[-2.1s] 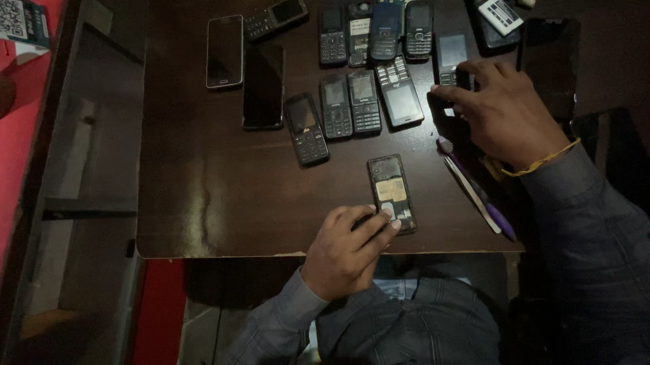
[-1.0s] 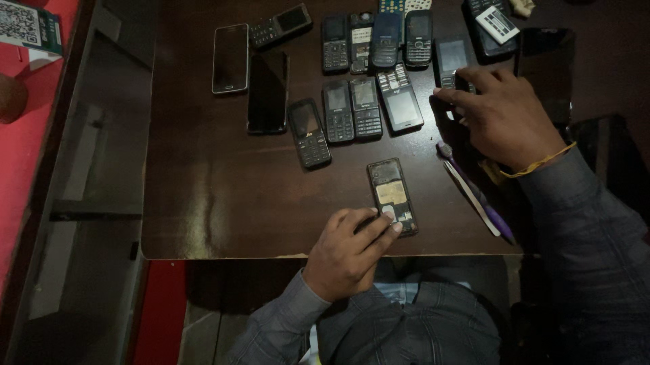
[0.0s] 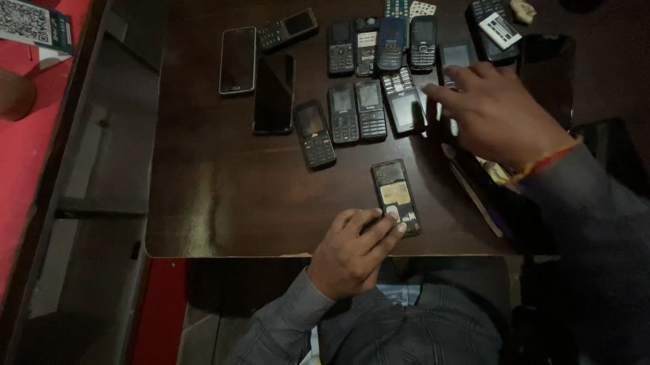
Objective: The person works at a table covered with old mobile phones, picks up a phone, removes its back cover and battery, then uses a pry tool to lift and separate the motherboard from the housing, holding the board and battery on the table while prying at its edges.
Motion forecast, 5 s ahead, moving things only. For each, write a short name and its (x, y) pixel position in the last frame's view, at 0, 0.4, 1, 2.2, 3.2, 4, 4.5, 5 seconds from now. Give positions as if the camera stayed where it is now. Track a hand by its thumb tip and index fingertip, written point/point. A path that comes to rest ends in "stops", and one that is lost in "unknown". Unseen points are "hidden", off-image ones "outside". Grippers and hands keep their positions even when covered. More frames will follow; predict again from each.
blue phone front housing: (391, 45) (392, 41) (436, 51) (462, 50) (419, 63) (401, 71) stops
right hand: (463, 120)/(429, 87) (397, 80)/(367, 59) (459, 49)/(468, 34) (479, 72)/(480, 69) (432, 88)/(425, 75) (447, 94)/(444, 80) (444, 101)/(447, 75) (446, 99)/(448, 79)

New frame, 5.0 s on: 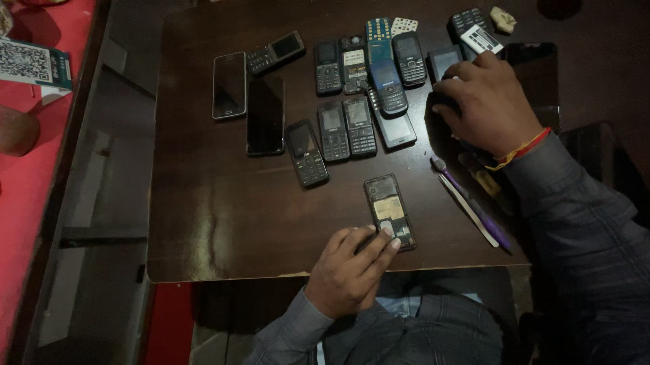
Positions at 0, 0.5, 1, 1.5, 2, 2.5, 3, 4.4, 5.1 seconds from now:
blue phone front housing: (388, 86) (388, 86) (388, 86) (388, 86) (388, 86) (390, 85) (420, 82) (426, 96) (392, 98)
left hand: (377, 266)/(394, 243) (375, 266)/(394, 242) (382, 263)/(398, 239) (384, 267)/(400, 240) (384, 264)/(401, 240) (384, 265)/(401, 238) (384, 264)/(400, 239) (381, 269)/(398, 245) (411, 265)/(389, 240)
right hand: (438, 109)/(438, 89) (434, 111)/(433, 80) (428, 94)/(422, 66) (414, 86)/(436, 66) (425, 89)/(425, 67) (382, 110)/(406, 86) (443, 87)/(434, 77) (453, 99)/(450, 86) (431, 105)/(430, 92)

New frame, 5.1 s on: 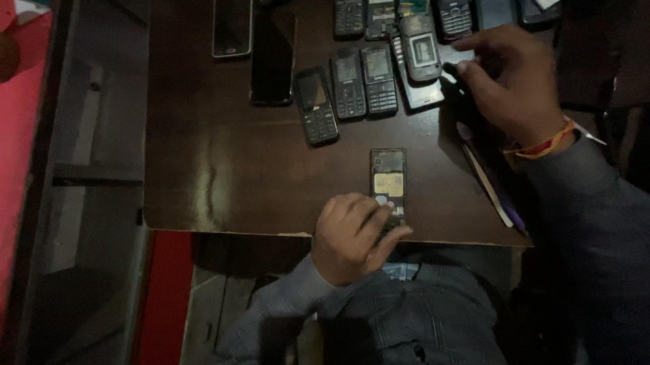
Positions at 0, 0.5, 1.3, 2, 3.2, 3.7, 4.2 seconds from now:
opened phone with yellow label: (388, 188) (385, 175) (288, 55) (317, 11) (317, 11) (319, 13) (353, 124)
black keypad phone: outside outside outside outside outside outside (316, 89)
left hand: (411, 233)/(392, 206) (399, 201)/(378, 166) (294, 73)/(279, 53) outside outside (339, 13)/outside (335, 147)/(329, 116)
right hand: (460, 61)/(461, 45) (485, 64)/(483, 58) (473, 65)/(475, 63) (469, 69)/(474, 70) (469, 75)/(476, 75) (465, 72)/(475, 78) (467, 69)/(474, 75)

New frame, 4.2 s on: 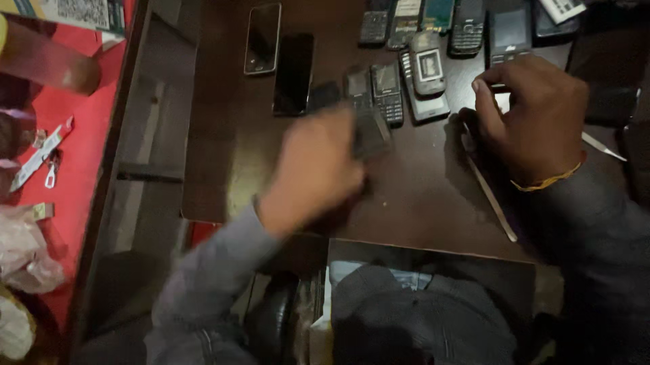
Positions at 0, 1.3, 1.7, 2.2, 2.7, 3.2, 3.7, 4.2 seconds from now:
opened phone with yellow label: (368, 132) (371, 186) stops
black keypad phone: (325, 101) (393, 214) (407, 218) (420, 219) (426, 229) (425, 228) (436, 229) (417, 208)
black phone back cover: hidden (401, 205) (414, 212) (425, 215) (431, 225) (431, 224) (442, 225) (463, 194)
left hand: (350, 153)/(344, 125) (369, 194)/(385, 150) (424, 220)/(389, 154) (440, 233)/(400, 161) (449, 237)/(405, 169) (452, 249)/(405, 166) (464, 250)/(409, 174) (419, 216)/(429, 168)
right hand: (478, 81)/(485, 86) (441, 261)/(437, 223) (451, 259)/(442, 222) (457, 259)/(442, 215) (452, 266)/(448, 217) (456, 265)/(447, 210) (467, 263)/(460, 205) (483, 234)/(480, 193)

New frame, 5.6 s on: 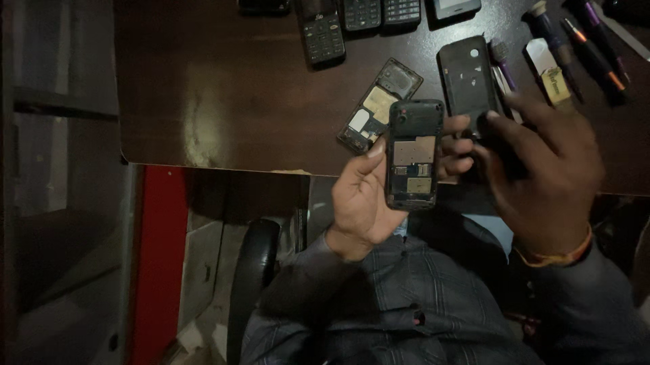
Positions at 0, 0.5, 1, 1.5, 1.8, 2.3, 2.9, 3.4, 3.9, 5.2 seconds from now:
opened phone with yellow label: (378, 105) (378, 105) (378, 105) (378, 105) (378, 105) (378, 105) (378, 105) (381, 106) (352, 98) (364, 93)
black keypad phone: (413, 155) (419, 159) (430, 172) (438, 186) (434, 191) (431, 169) (433, 166) (441, 141) (418, 125) (406, 106)
flat metal pry tool with yellow tape: (551, 81) (551, 81) (551, 81) (551, 81) (551, 81) (551, 81) (551, 81) (551, 81) (551, 81) (533, 82)
left hand: (382, 142)/(436, 123) (395, 154)/(429, 109) (401, 182)/(420, 186) (406, 189)/(426, 196) (398, 195)/(428, 184) (398, 166)/(429, 141) (401, 159)/(429, 140) (385, 151)/(359, 112) (361, 134)/(335, 109) (432, 126)/(388, 102)
right hand: (487, 152)/(499, 124) (451, 214)/(456, 155) (467, 215)/(468, 167) (474, 232)/(474, 180) (469, 244)/(469, 189) (474, 215)/(473, 153) (481, 205)/(470, 151) (472, 188)/(475, 147) (446, 165)/(447, 141) (531, 107)/(554, 102)

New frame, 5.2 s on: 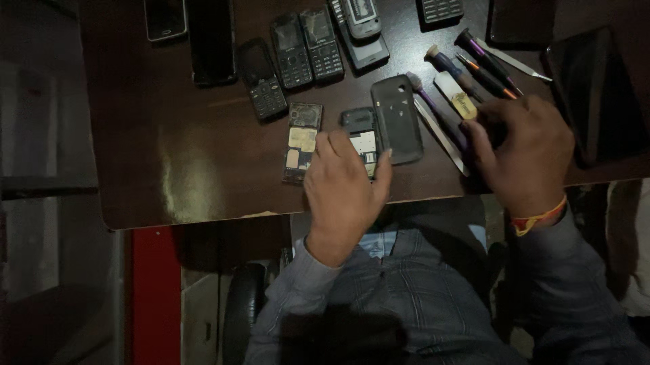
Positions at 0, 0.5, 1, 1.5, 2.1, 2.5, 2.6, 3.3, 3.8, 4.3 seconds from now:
black keypad phone: (362, 140) (361, 141) (339, 153) (346, 150) (344, 167) (342, 174) (345, 177) (353, 195) (358, 200) (366, 194)
flat metal pry tool with yellow tape: (461, 103) (487, 114) (433, 177) (430, 181) (410, 194) (410, 196) (411, 197) (412, 197) (413, 201) (422, 206)
left hand: (389, 154)/(346, 139) (391, 159)/(342, 133) (341, 147)/(328, 132) (337, 155)/(335, 115) (349, 173)/(329, 146) (355, 183)/(329, 159) (359, 186)/(329, 162) (384, 204)/(343, 180) (389, 208)/(348, 185) (393, 204)/(357, 178)
right hand: (470, 124)/(487, 116) (487, 125)/(503, 127) (428, 167)/(439, 157) (433, 191)/(428, 171) (417, 202)/(411, 187) (418, 207)/(411, 192) (420, 212)/(411, 195) (420, 216)/(416, 198) (420, 224)/(416, 205) (427, 224)/(426, 209)

